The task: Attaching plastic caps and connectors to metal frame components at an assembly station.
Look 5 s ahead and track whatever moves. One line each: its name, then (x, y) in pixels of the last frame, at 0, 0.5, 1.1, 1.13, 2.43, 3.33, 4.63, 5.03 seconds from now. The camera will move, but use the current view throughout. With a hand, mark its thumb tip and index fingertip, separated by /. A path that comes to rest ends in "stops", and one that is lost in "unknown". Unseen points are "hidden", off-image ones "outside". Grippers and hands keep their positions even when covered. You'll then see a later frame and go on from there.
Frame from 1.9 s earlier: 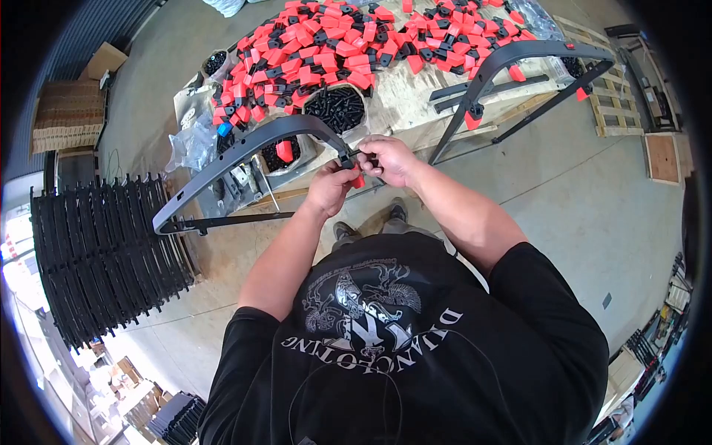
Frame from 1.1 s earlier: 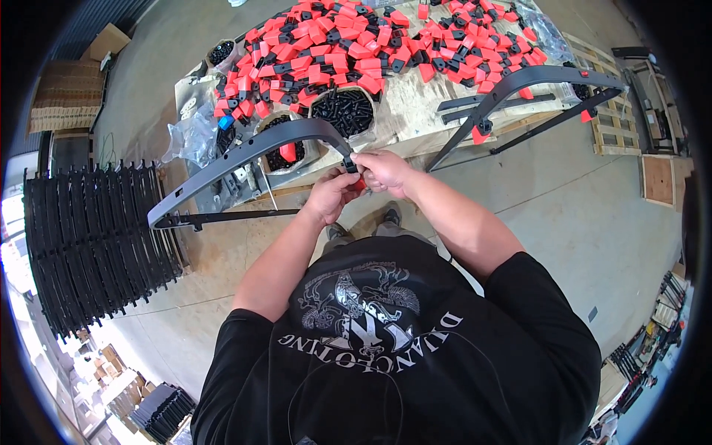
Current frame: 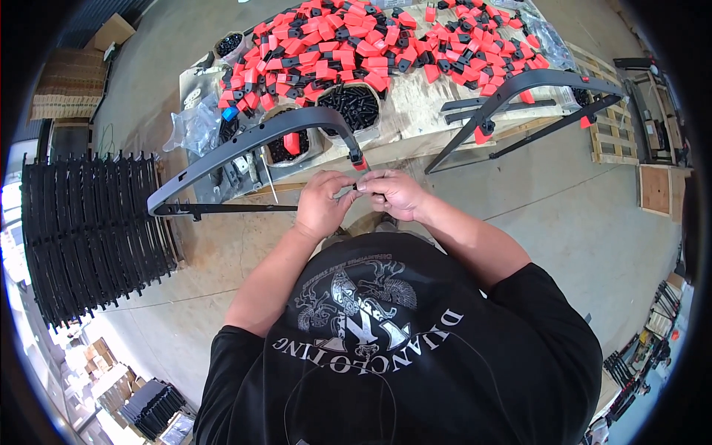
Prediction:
red and black plastic cap: (291, 142) (291, 142) (291, 142) (291, 142) (291, 142) (291, 142) (223, 243) (216, 243)
red and black plastic cap: (359, 164) (358, 159) (356, 158) (356, 158) (356, 156) (361, 157) (345, 164) (345, 164)
left hand: (357, 194)/(352, 183) (341, 150)/(346, 165) (344, 155)/(347, 167) (344, 155)/(346, 166) (326, 153)/(329, 159) (332, 148)/(333, 154) (209, 249)/(208, 237) (203, 243)/(204, 240)
right hand: (363, 186)/(361, 186) (362, 163)/(369, 158) (362, 163)/(369, 157) (362, 162)/(369, 157) (360, 161)/(368, 157) (364, 161)/(373, 157) (210, 229)/(209, 227) (206, 231)/(209, 233)

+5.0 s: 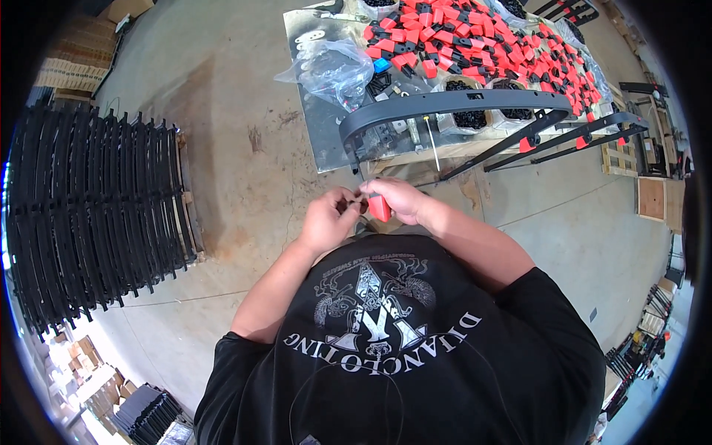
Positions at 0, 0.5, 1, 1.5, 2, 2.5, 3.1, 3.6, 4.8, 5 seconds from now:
red and black plastic cap: (379, 207) (365, 191) (363, 193) (361, 188) stops
small black bolt: (359, 198) (343, 173) (343, 174) (348, 171) (350, 172) (348, 172) hidden hidden (338, 172) (345, 171)
left hand: (354, 207)/(352, 204) (335, 173)/(339, 176) (337, 174)/(341, 177) (337, 167)/(341, 172) (343, 168)/(346, 174) (348, 191)/(341, 171) (344, 163)/(345, 177) (341, 161)/(346, 175) (329, 162)/(334, 175) (339, 167)/(342, 170)
right hand: (363, 190)/(359, 195) (355, 197)/(358, 188) (351, 196)/(351, 186) (354, 189)/(353, 181) (357, 188)/(354, 184) stops

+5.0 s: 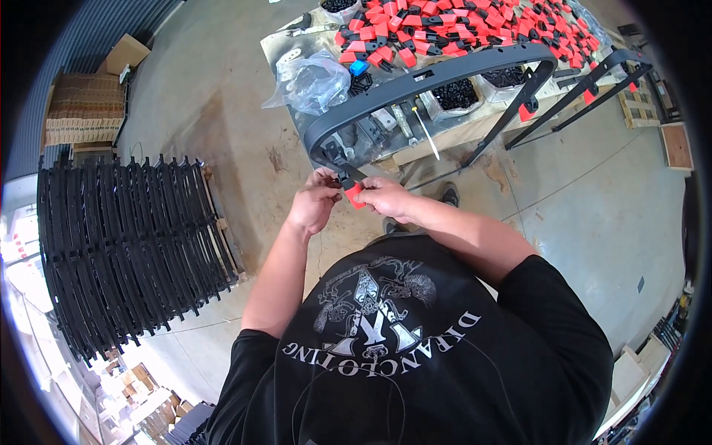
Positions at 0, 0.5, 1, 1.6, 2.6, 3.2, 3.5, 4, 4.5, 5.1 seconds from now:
left hand: (331, 178)/(334, 180) (320, 172)/(330, 181) (325, 174)/(332, 185) (336, 177)/(340, 184) (365, 216)/(360, 198) (354, 204)/(348, 198) (339, 184)/(337, 186) stops
right hand: (355, 198)/(352, 195) (357, 198)/(355, 194) (356, 202)/(355, 201) (356, 203)/(355, 203) (367, 164)/(350, 182) (364, 191)/(357, 197) (362, 174)/(361, 175) (356, 171)/(359, 175) (355, 163)/(360, 172) (354, 165)/(359, 178)

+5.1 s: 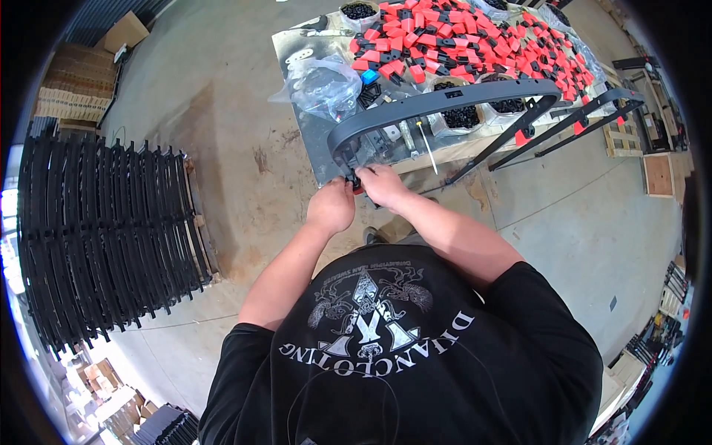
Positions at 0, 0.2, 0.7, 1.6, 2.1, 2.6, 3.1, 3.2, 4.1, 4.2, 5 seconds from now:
yellow and black T-handle hex key: (419, 126) (419, 126) (419, 126) (383, 179) (323, 206) (325, 189) stops
metal ratchet wrench: (407, 137) (407, 137) (407, 137) (399, 183) (408, 203) (419, 200) (418, 203) (417, 204) (376, 205) (369, 187) (376, 208)
left hand: (348, 186)/(342, 192) (348, 185)/(341, 191) (347, 186)/(340, 193) (387, 197)/(387, 183) (322, 204)/(321, 199) (331, 186)/(324, 185) (330, 189)/(322, 187) (332, 185)/(326, 183) (341, 179)/(335, 180) stops
right hand: (360, 171)/(361, 184) (358, 166)/(360, 179) (402, 148)/(417, 136) (406, 208)/(400, 203) (399, 216)/(403, 211) (410, 208)/(414, 213) (409, 213)/(415, 217) (409, 213)/(413, 215) (370, 204)/(374, 203) (370, 197)/(375, 195) (358, 196)/(360, 207)

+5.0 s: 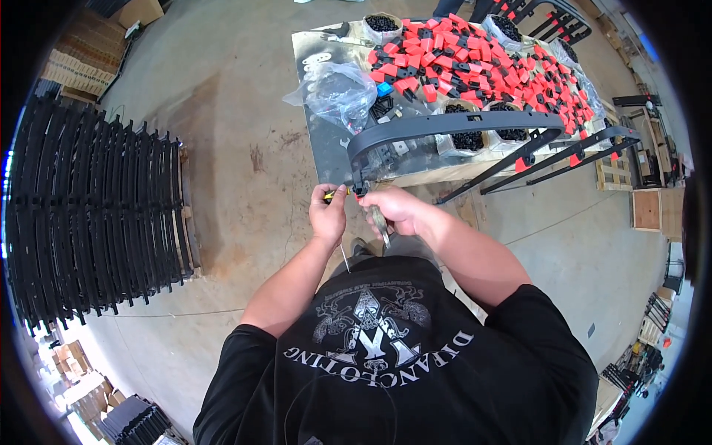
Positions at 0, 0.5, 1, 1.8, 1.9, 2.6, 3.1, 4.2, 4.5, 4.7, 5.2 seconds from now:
yellow and black T-handle hex key: (334, 195) (331, 199) (335, 197) (331, 197) (333, 196) (333, 194) (331, 199) (295, 204) (352, 212) (485, 187) (543, 179)
metal ratchet wrench: (378, 219) (371, 228) (373, 210) (377, 227) (378, 228) (373, 217) (372, 213) (470, 234) (473, 209) (491, 227) (517, 179)
left hand: (342, 189)/(338, 192) (339, 191)/(334, 194) (344, 189)/(337, 192) (344, 191)/(336, 192) (344, 189)/(337, 191) (344, 190)/(337, 194) (352, 229)/(340, 223) (315, 198)/(309, 205) (354, 222)/(354, 228) (482, 204)/(477, 201) (528, 182)/(523, 178)
right hand: (362, 206)/(361, 217) (369, 205)/(372, 208) (363, 217)/(367, 218) (366, 222)/(369, 230) (367, 221)/(369, 229) (363, 222)/(369, 218) (367, 227)/(372, 220) (462, 235)/(462, 232) (466, 214)/(466, 201) (489, 194)/(473, 186) (545, 182)/(531, 177)

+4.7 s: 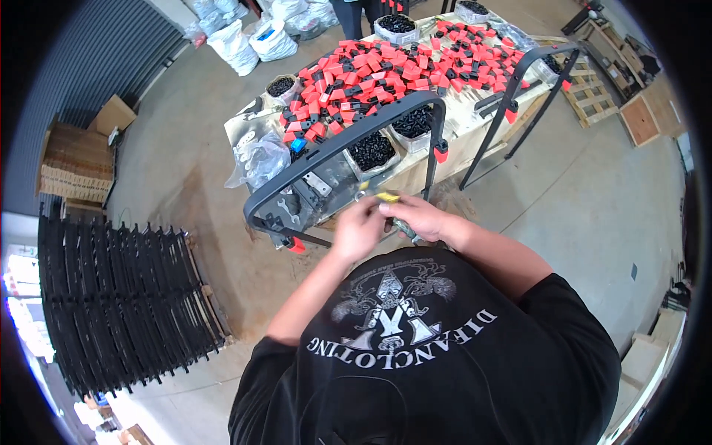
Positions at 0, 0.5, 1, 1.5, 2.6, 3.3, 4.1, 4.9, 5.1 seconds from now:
yellow and black T-handle hex key: (384, 196) (459, 155) (454, 139) stops
metal ratchet wrench: (406, 229) (430, 170) (433, 185) (445, 178) (442, 175) (439, 178) (430, 180) (443, 183) (439, 181)
left hand: (382, 213)/(381, 211) (444, 167)/(441, 164) (437, 164)/(429, 160) (449, 160)/(445, 158) (447, 164)/(450, 169) (447, 167)/(447, 175) (445, 165)/(443, 166) (448, 176)/(443, 185) (444, 170)/(440, 179)
right hand: (385, 202)/(379, 198) (458, 158)/(444, 160) (455, 133)/(450, 140) (451, 133)/(449, 145) (446, 141)/(451, 149) stops

